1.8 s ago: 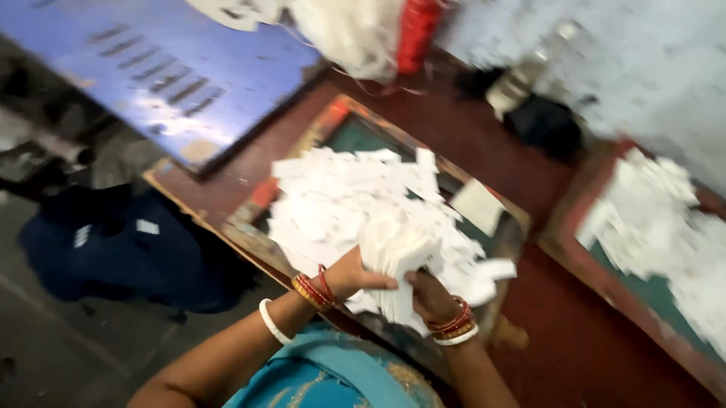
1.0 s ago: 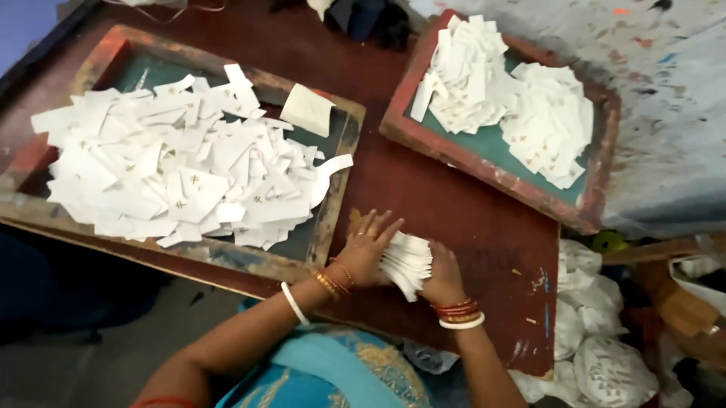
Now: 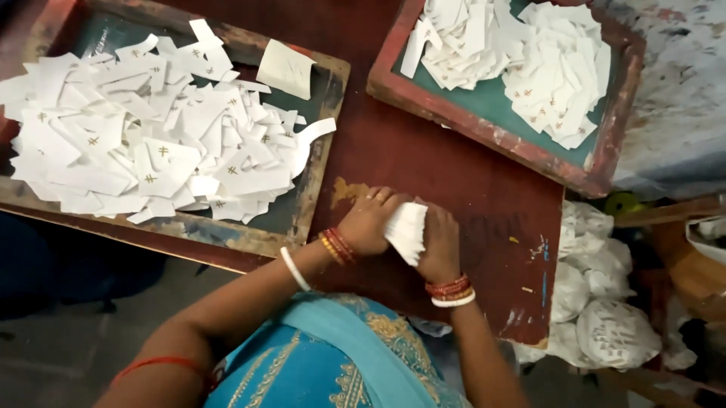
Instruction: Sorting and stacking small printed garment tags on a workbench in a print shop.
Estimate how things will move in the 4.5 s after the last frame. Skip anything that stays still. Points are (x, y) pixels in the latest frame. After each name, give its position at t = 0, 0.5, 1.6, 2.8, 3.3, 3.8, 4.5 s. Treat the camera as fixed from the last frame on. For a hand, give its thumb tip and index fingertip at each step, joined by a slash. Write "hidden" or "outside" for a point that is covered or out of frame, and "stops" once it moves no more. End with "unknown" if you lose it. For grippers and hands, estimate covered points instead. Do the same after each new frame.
thick squared stack of white tags: (407, 231) (405, 213) (388, 221) (395, 218) (400, 208) (371, 224) (276, 226)
large heap of loose white tags: (153, 134) (153, 134) (153, 134) (153, 134) (153, 134) (153, 134) (178, 139)
left hand: (389, 232)/(407, 195) (396, 221)/(396, 167) (382, 192)/(379, 164) (387, 224)/(388, 190) (389, 210)/(391, 197) (356, 225)/(364, 193) (108, 105)/(70, 81)
right hand: (404, 236)/(421, 199) (412, 229)/(430, 187) (381, 244)/(383, 210) (397, 227)/(416, 192) (415, 229)/(409, 206) (372, 236)/(370, 216) (299, 249)/(291, 220)

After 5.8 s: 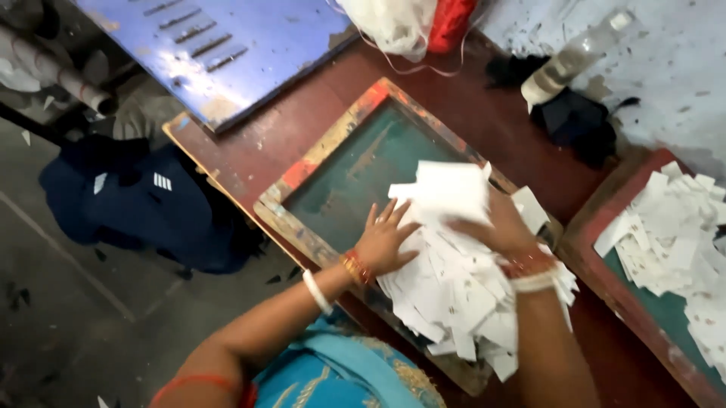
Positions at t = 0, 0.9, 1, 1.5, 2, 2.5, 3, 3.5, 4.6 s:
thick squared stack of white tags: (451, 193) (393, 122) stops
large heap of loose white tags: (467, 278) (466, 252) stops
fanned bundle of white tags: hidden hidden hidden (438, 247) (404, 252) (340, 202) (352, 216) (380, 233) (364, 217)
left hand: (415, 254)/(419, 225) (339, 244)/(342, 228) (340, 244)/(343, 230) (405, 241)/(409, 205) (384, 232)/(386, 208) (349, 209)/(355, 214) (357, 217)/(363, 224) (381, 233)/(389, 246) (368, 217)/(373, 228)
right hand: (449, 225)/(452, 186) (408, 157)/(423, 138) (478, 169)/(476, 157) (465, 246)/(463, 239) (429, 247)/(427, 239) (412, 240)/(408, 233) (411, 258)/(414, 254) (379, 253)/(383, 246) (401, 237)/(402, 231)

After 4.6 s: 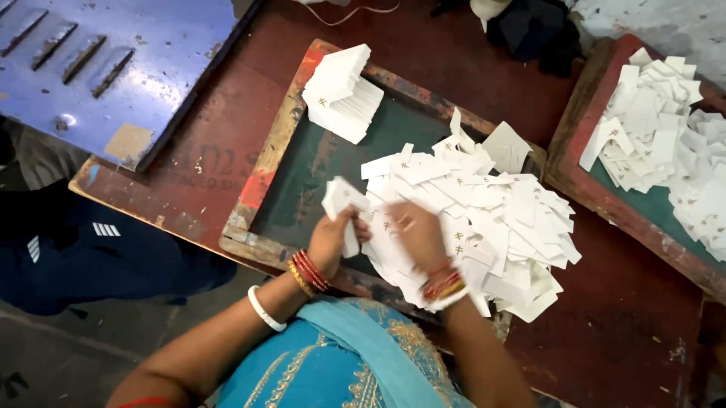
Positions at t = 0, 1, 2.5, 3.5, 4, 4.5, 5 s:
right hand: (390, 217)/(389, 210) (441, 188)/(443, 187) (422, 205)/(430, 191) (422, 228)/(426, 208) (401, 192)/(405, 182) (453, 175)/(437, 166) (448, 190)/(452, 178)

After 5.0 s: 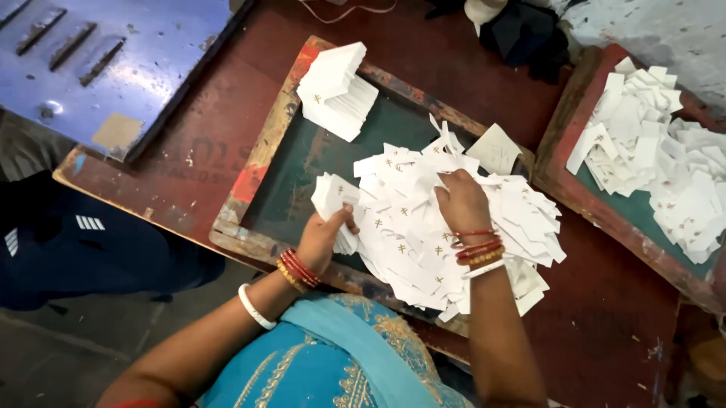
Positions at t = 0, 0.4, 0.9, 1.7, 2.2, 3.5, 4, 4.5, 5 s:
fanned bundle of white tags: (335, 204) (347, 206) (355, 214) (331, 205) (317, 200) (330, 208) (324, 203) (306, 200) (320, 208)
left hand: (347, 207)/(353, 216) (363, 216)/(368, 222) (377, 241)/(368, 213) (350, 223)/(344, 207) (335, 210)/(334, 201) (337, 208)/(348, 208) (339, 211)/(341, 207) (329, 212)/(327, 203) (337, 221)/(337, 211)
right hand: (439, 190)/(442, 179) (364, 248)/(364, 227) (369, 218)/(367, 218) (427, 202)/(431, 195) (394, 181)/(401, 177) (410, 218)/(406, 205) (400, 192)/(399, 174) (414, 186)/(413, 177) (436, 220)/(429, 212)

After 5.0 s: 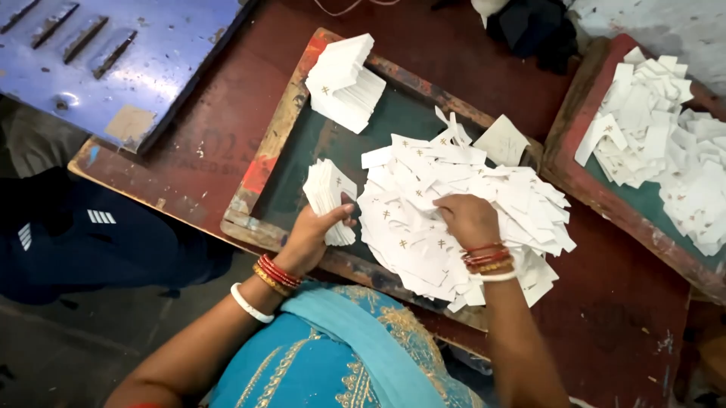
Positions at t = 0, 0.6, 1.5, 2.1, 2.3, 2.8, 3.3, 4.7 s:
fanned bundle of white tags: (330, 196) (328, 194) (337, 194) (336, 192) (346, 192) (327, 184) (342, 189) (333, 188)
left hand: (348, 208)/(347, 199) (343, 204)/(345, 200) (352, 206)/(354, 200) (350, 205)/(354, 200) (363, 206)/(365, 199) (343, 192)/(343, 185) (360, 198)/(359, 192) (351, 203)/(350, 188)
right hand: (445, 208)/(438, 200) (436, 152)/(435, 145) (421, 187)/(424, 177) (449, 178)/(445, 171) (406, 179)/(406, 179) (432, 175)/(439, 162) (414, 173)/(423, 165) (401, 184)/(406, 176)

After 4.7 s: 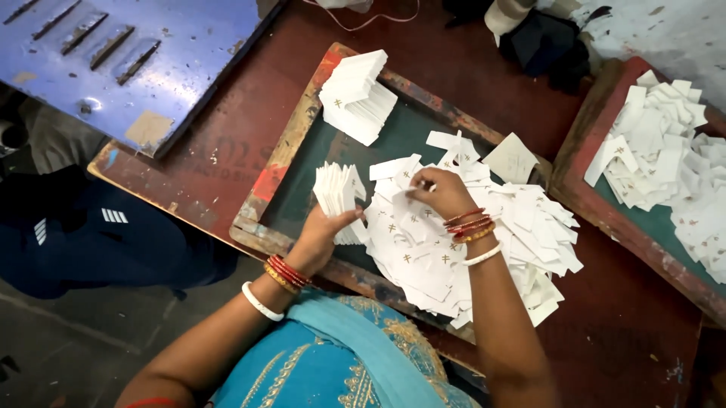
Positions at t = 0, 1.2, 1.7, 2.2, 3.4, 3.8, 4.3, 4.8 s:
fanned bundle of white tags: (340, 198) (336, 200) (339, 202) (333, 199) (315, 189) (315, 197) (339, 209) (322, 199)
left hand: (358, 214)/(358, 199) (351, 211)/(352, 199) (357, 214)/(357, 202) (339, 209)/(349, 198) (320, 198)/(333, 184) (324, 208)/(331, 191) (353, 222)/(357, 206) (344, 209)/(341, 193)
right hand: (408, 196)/(414, 189) (403, 228)/(410, 221) (398, 205)/(407, 198) (420, 183)/(419, 175) (437, 252)/(437, 230) (412, 186)/(415, 181) (397, 216)/(394, 206) (421, 204)/(419, 192)

